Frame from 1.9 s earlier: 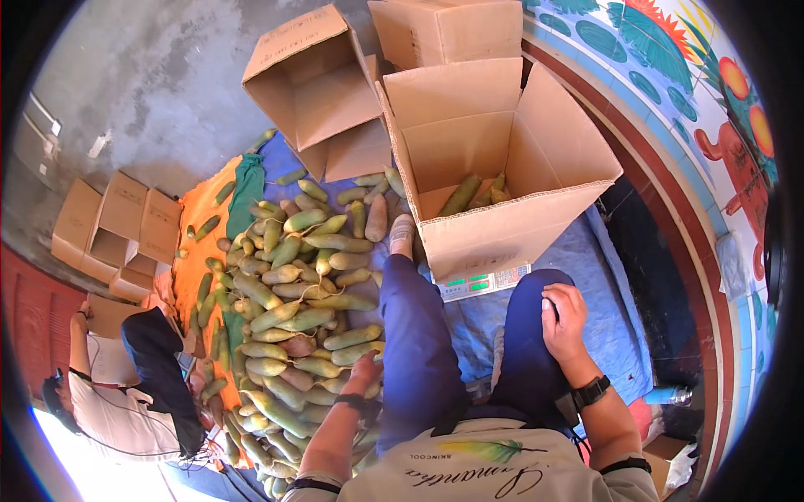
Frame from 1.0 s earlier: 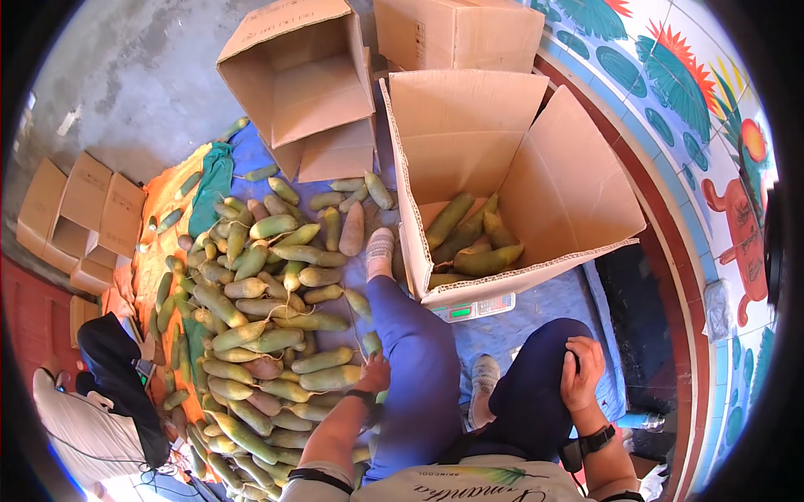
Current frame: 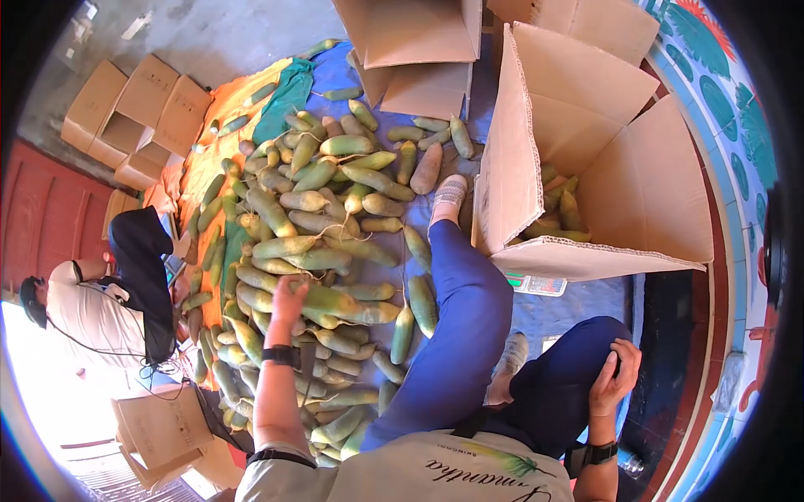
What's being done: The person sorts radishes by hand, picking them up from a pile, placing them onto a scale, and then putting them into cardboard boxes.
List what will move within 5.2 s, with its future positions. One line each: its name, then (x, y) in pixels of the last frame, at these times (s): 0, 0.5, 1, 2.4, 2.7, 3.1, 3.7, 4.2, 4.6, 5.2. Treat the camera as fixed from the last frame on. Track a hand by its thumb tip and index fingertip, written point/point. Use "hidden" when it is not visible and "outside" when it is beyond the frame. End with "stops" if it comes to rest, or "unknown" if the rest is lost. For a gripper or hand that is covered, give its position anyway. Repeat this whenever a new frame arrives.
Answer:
thick yellow-green radish: (324, 301) hidden hidden (301, 304) stops
left hand: (306, 288)/(298, 280) (335, 303)/(322, 283) (437, 287)/(437, 266) (360, 369)/(342, 350) (302, 346)/(302, 333) (378, 338)/(376, 326) (440, 291)/(442, 286) (435, 290)/(434, 284) (353, 289)/(357, 284) (352, 265)/(338, 239)
right hand: (615, 354)/(616, 346) (610, 354)/(613, 345) (606, 359)/(617, 352) (614, 356)/(615, 348) (615, 355)/(615, 347) (618, 356)/(618, 349) (623, 354)/(621, 348) (617, 352)/(617, 344) (612, 350)/(612, 343) (588, 357)/(596, 352)

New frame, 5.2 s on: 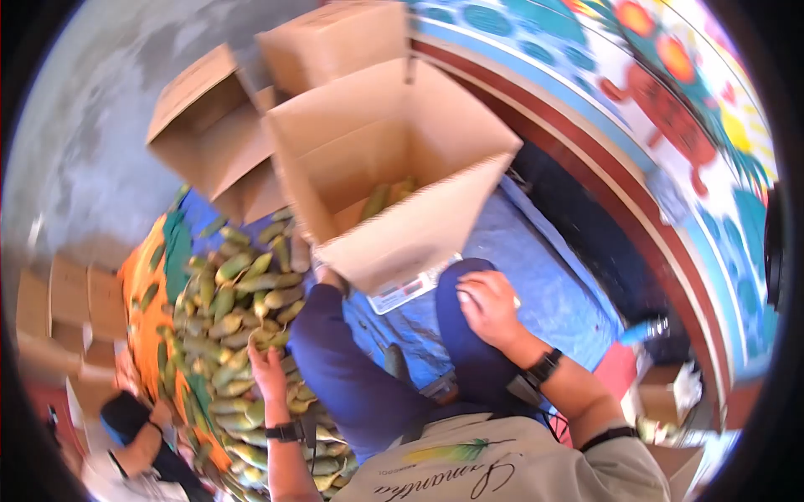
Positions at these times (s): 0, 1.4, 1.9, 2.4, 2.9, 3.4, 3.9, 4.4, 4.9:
left hand: (270, 349)/(251, 336) (313, 321)/(289, 299) (313, 315)/(292, 295) (316, 315)/(295, 298) (311, 318)/(293, 301) (309, 319)/(291, 303) (309, 319)/(293, 303) (309, 319)/(294, 305) (319, 314)/(300, 301)
right hand: (462, 296)/(462, 289) (539, 355)/(540, 357) (547, 313)/(546, 313) (536, 253)/(534, 250) (477, 197)/(474, 185) (476, 194)/(472, 180) (471, 187)/(471, 178) (480, 205)/(478, 193) (465, 254)/(461, 247)

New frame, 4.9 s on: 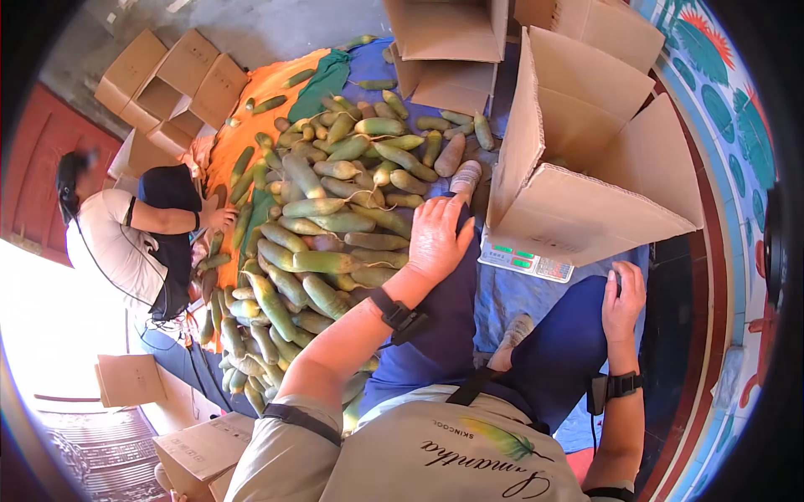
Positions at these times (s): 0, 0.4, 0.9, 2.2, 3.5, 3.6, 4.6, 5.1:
long pale green radish: hidden hidden hidden (384, 134) (632, 175) (614, 171) hidden hidden
left hand: (470, 220)/(464, 196) (396, 222)/(384, 204) (351, 256)/(337, 240) (314, 164)/(333, 163) (521, 234)/(515, 187) (521, 237)/(515, 188) (518, 239)/(516, 199) (514, 234)/(512, 201)
right hand: (614, 274)/(617, 266) (616, 275)/(620, 266) (620, 278)/(621, 270) (618, 276)/(621, 269) (656, 183)/(663, 166) (659, 172)/(663, 158) unknown

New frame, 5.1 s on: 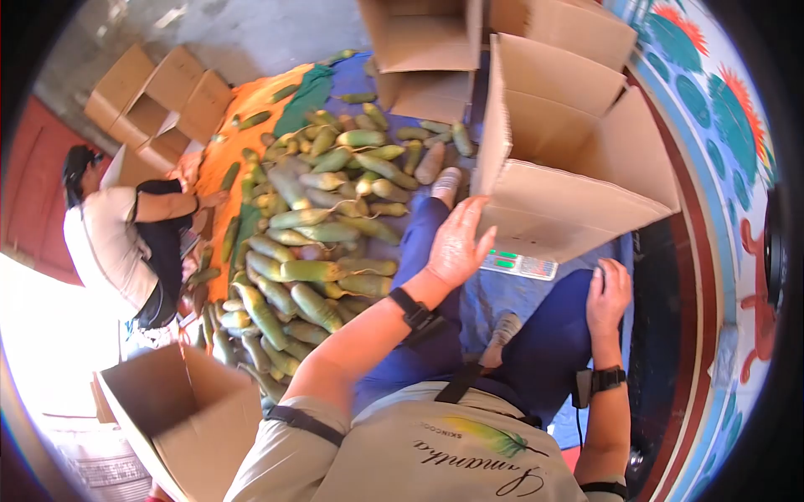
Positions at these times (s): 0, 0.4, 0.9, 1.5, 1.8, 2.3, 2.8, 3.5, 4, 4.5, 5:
green radish with yellow tip and long root: hidden hidden (398, 306) (398, 306) (398, 306) (410, 303) (420, 300) (407, 312) (382, 221) (495, 41) (595, 104)
left hand: (489, 229)/(485, 197) (412, 219)/(402, 199) (345, 288)/(332, 272) (361, 288)/(356, 277) (395, 301)/(392, 286) (411, 297)/(409, 285) (420, 290)/(415, 286) (418, 295)/(413, 293) (365, 210)/(359, 214) outside (606, 23)/(591, 22)

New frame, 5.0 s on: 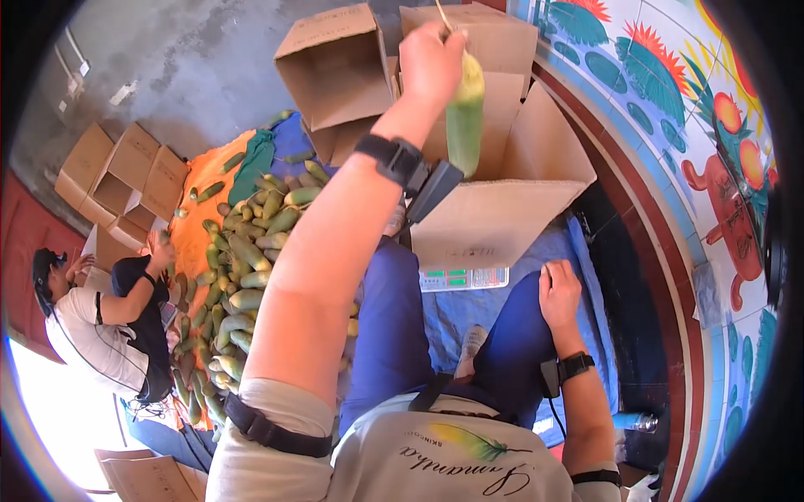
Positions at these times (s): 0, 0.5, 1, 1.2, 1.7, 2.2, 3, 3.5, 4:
green radish with yellow tip and long root: (464, 119) (476, 164) hidden hidden hidden hidden hidden hidden hidden
large dark green radish: (387, 353) (387, 353) (387, 353) (387, 353) (387, 353) (387, 353) (412, 328) (392, 349) (372, 370)
left hand: (465, 40)/(454, 44) (482, 125)/(465, 132) (453, 126)/(453, 132) (400, 150)/(408, 150) (356, 306)/(355, 307) (389, 347)/(387, 329) (406, 351)/(416, 335) (411, 337)/(416, 330) (367, 342)/(359, 325)
right hand: (545, 269)/(547, 269) (544, 270)/(545, 267) (543, 268)/(545, 267) (544, 268)/(545, 265) (550, 269)/(551, 267) (565, 271)/(563, 267) (558, 270)/(557, 265) (551, 267)/(549, 264) (551, 267)/(551, 265)

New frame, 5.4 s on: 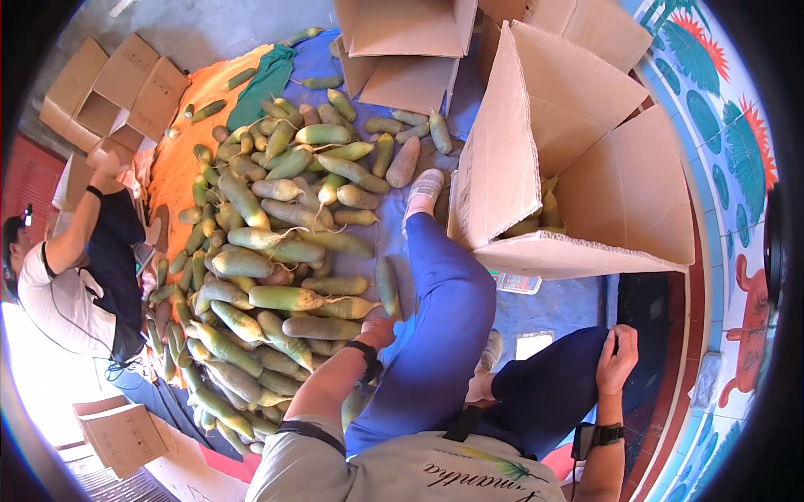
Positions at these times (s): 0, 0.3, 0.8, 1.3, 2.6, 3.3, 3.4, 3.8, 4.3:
tapered green radish: (388, 286) (388, 286) (381, 282) (395, 286) (384, 272) (353, 280) (350, 277) (378, 246) (442, 74)
left hand: (392, 333)/(395, 317) (397, 328)/(401, 319) (387, 324)/(385, 318) (403, 338)/(397, 324) (385, 284)/(387, 276) (339, 276)/(339, 268) (336, 274)/(336, 263) (320, 242)/(325, 229) (331, 114)/(342, 80)

